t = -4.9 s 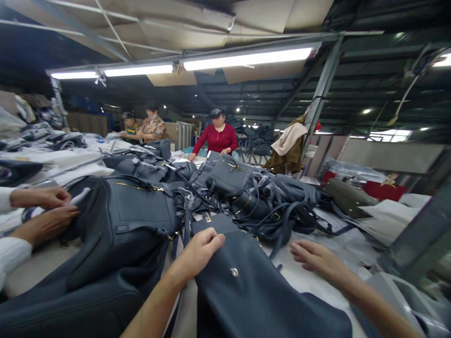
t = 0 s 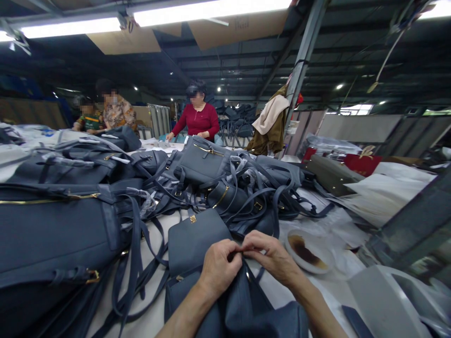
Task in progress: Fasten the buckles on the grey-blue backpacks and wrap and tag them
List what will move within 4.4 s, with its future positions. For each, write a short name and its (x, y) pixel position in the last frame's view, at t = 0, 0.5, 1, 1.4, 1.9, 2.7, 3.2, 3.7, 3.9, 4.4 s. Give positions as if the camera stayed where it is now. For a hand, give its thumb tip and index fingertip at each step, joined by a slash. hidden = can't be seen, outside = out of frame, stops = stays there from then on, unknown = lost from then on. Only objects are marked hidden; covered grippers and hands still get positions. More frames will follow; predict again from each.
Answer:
grey-blue backpack with gold buckle: (222, 286) (221, 289) (222, 285) (212, 276) (216, 278) (224, 316) (212, 304) (204, 317) (197, 323) (200, 331)
left hand: (237, 256)/(246, 258) (238, 256)/(243, 261) (237, 250)/(241, 257) (175, 230)/(168, 220) (180, 233)/(175, 226) (179, 294)/(204, 295) (183, 292)/(195, 305) (188, 312)/(187, 314) (188, 302)/(194, 299) (194, 316)/(198, 309)
right hand: (245, 251)/(243, 257) (246, 250)/(247, 255) (263, 243)/(266, 253) (272, 242)/(265, 248) (275, 225)/(268, 216) (246, 255)/(251, 269) (235, 249)/(226, 283) (214, 278)/(208, 271) (208, 283)/(203, 274) (208, 286)/(202, 277)

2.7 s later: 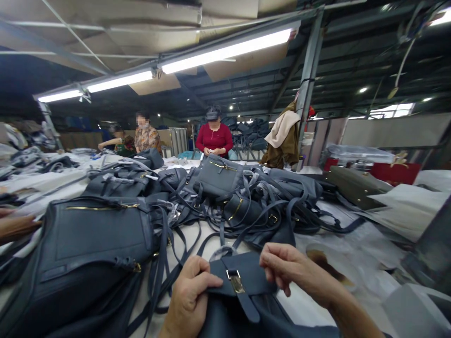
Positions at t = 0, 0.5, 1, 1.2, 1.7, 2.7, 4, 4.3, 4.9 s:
grey-blue backpack with gold buckle: (240, 305) (229, 294) (223, 306) (217, 310) (220, 317) (218, 319) outside outside outside
left hand: (202, 285)/(222, 287) (206, 283)/(215, 293) (210, 302)/(209, 301) (209, 294)/(214, 291) (215, 306)/(218, 298) (212, 291)/(204, 283) (182, 321)/(187, 315) outside/(190, 321) (173, 330)/outside
right hand: (257, 254)/(264, 271) (247, 249)/(241, 280) (230, 274)/(226, 271) (225, 276)/(221, 273) (225, 279)/(220, 275) (223, 285)/(218, 281) (197, 306)/(191, 306) (196, 306)/(190, 314) (201, 298)/(194, 297)

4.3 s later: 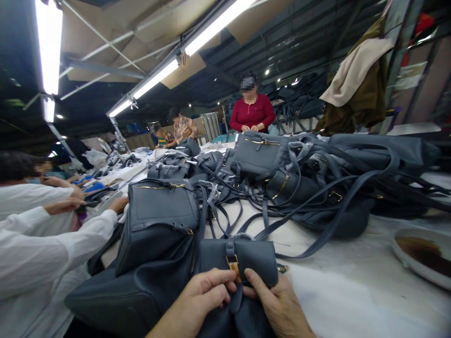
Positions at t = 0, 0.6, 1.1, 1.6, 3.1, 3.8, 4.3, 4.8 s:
grey-blue backpack with gold buckle: (237, 296) (239, 301) (236, 288) (236, 289) (241, 307) stops
left hand: (229, 293)/(239, 278) (224, 281)/(228, 291) (242, 316)/(238, 331) (235, 275)/(246, 301) (248, 323)/(263, 300) (248, 321)/(262, 292) (250, 321)/(264, 304) (249, 321)/(262, 310)
right hand: (243, 267)/(238, 273) (247, 262)/(240, 260) (251, 257)/(249, 252) (242, 269)/(243, 282) (250, 302)/(254, 315) (246, 295)/(244, 308) (259, 273)/(256, 284) (252, 294)/(244, 301)

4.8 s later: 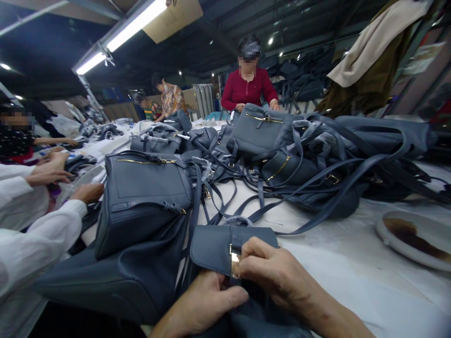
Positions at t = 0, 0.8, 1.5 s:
left hand: (245, 298)/(257, 286) (250, 296)/(260, 283) (255, 298)/(267, 270)
right hand: (249, 273)/(240, 279) (251, 267)/(241, 279) (269, 230)/(267, 235)

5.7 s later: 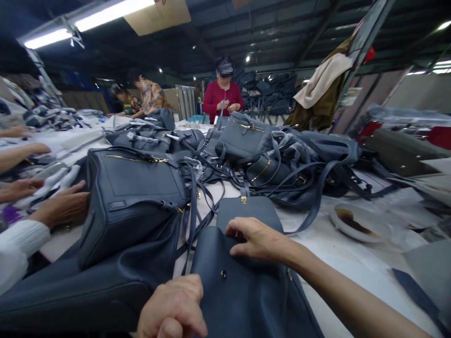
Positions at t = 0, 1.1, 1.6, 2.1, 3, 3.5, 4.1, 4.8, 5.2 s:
grey-blue backpack with gold buckle: (247, 277) (250, 238) (254, 228) (260, 234) (273, 220) (272, 209) (255, 195) (253, 209) (255, 220)
grey-blue leather strap tag: (417, 294) (417, 294) (417, 294) (417, 294) hidden hidden (298, 161) (293, 186) (303, 181)
right hand: (232, 256)/(225, 235) (275, 170)/(276, 173) (301, 240)/(294, 239) (281, 280)/(264, 278) unknown

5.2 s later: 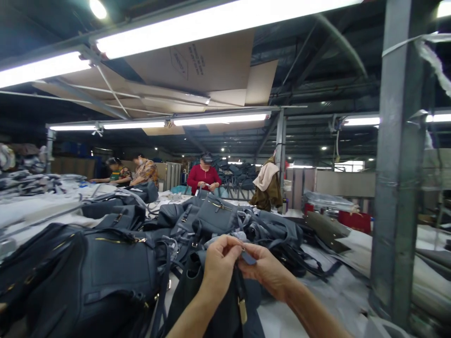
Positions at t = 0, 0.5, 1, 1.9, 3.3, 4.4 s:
grey-blue leather strap tag: (238, 263) (237, 257) (232, 257) (232, 262) stops
left hand: (242, 249)/(243, 252) (240, 266)/(233, 254) (233, 269)/(236, 257) (234, 274)/(231, 271) (228, 261)/(227, 258) (228, 258)/(220, 259)
right hand: (235, 263)/(230, 250) (241, 270)/(232, 250) (233, 263)/(231, 246) (235, 263)/(231, 239) (238, 257)/(242, 251) (239, 259)/(245, 255)

